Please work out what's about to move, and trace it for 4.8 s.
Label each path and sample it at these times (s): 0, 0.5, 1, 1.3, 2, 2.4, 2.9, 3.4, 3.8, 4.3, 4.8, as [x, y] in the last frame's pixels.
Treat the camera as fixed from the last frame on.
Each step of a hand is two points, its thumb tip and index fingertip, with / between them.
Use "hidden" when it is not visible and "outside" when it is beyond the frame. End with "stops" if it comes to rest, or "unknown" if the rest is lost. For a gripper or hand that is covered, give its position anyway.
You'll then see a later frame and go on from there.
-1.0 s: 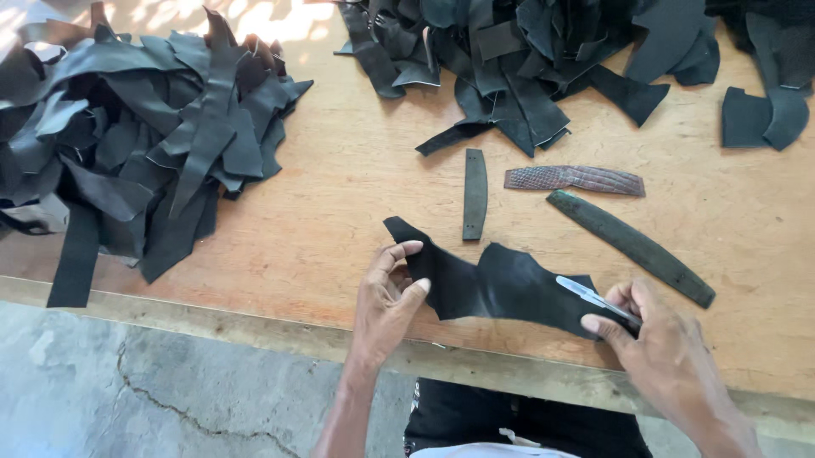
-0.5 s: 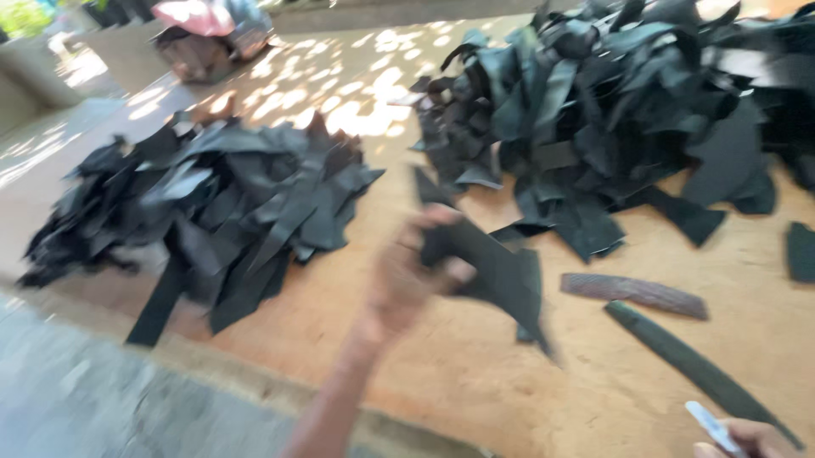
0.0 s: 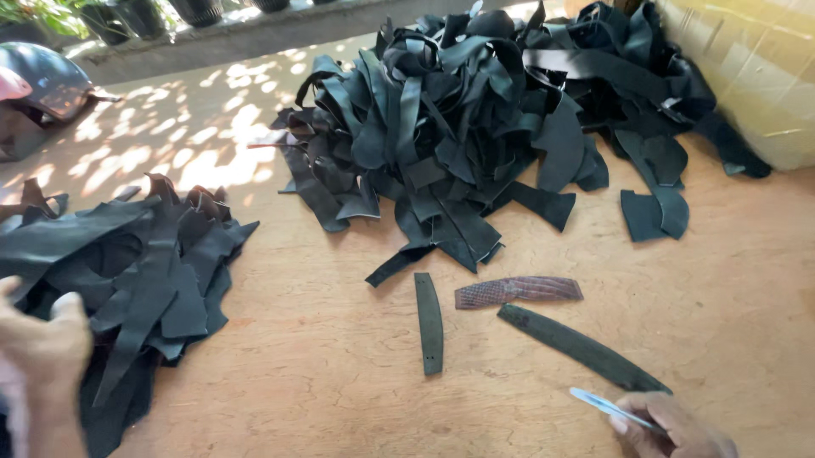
notched black leather strip: [466, 221] [466, 221] [554, 234] [587, 324] [521, 437] [510, 446] [493, 439] stops
long dark curved template: [583, 346] [583, 346] [583, 346] [583, 346] [583, 346] [586, 366] [628, 351] outside [500, 454] [509, 453] [507, 453]
pen with pale blue cap: [620, 413] [634, 366] [690, 344] [658, 326] [668, 388] [690, 377] [754, 361] [603, 419] [609, 415] [621, 417] [626, 417]
left hand: [96, 296]/[60, 284] [461, 239]/[489, 217] [555, 238]/[549, 219] [603, 345]/[588, 310] outside/[416, 424] outside/[415, 441] outside outside/[408, 453] outside/[407, 450] outside/[416, 456] outside/[417, 454]
right hand: [618, 417]/[628, 403] [620, 380]/[636, 351] [648, 348]/[658, 324] [630, 340]/[628, 333] [663, 428]/[694, 399] [669, 427]/[688, 398] [716, 394]/[718, 385] [597, 450]/[610, 450] [603, 442]/[608, 438] [604, 452]/[617, 446] [614, 457]/[622, 445]

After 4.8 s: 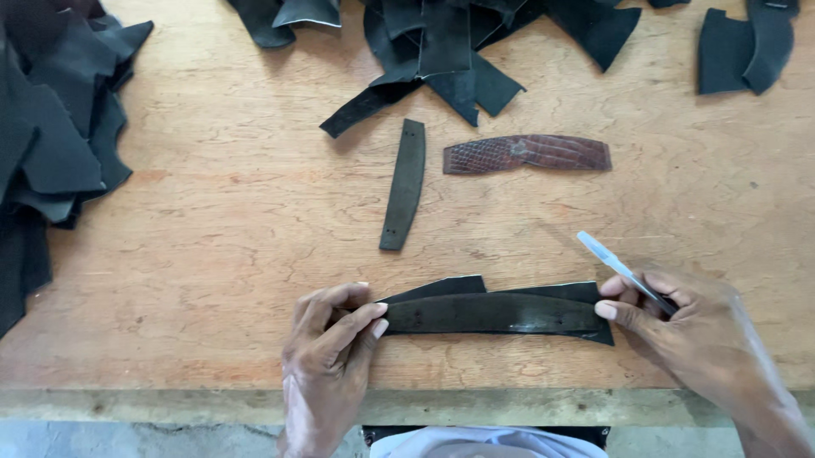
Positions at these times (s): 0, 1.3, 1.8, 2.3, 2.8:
pen with pale blue cap: [627, 272] [633, 292] [637, 293] [634, 291] [617, 284]
left hand: [383, 325]/[383, 305] [383, 337]/[384, 322] [385, 334]/[386, 315] [387, 331]/[386, 309] [377, 341]/[403, 321]
right hand: [601, 310]/[611, 298] [601, 317]/[614, 298] [607, 327]/[616, 308] [608, 330]/[614, 309] [596, 316]/[613, 302]

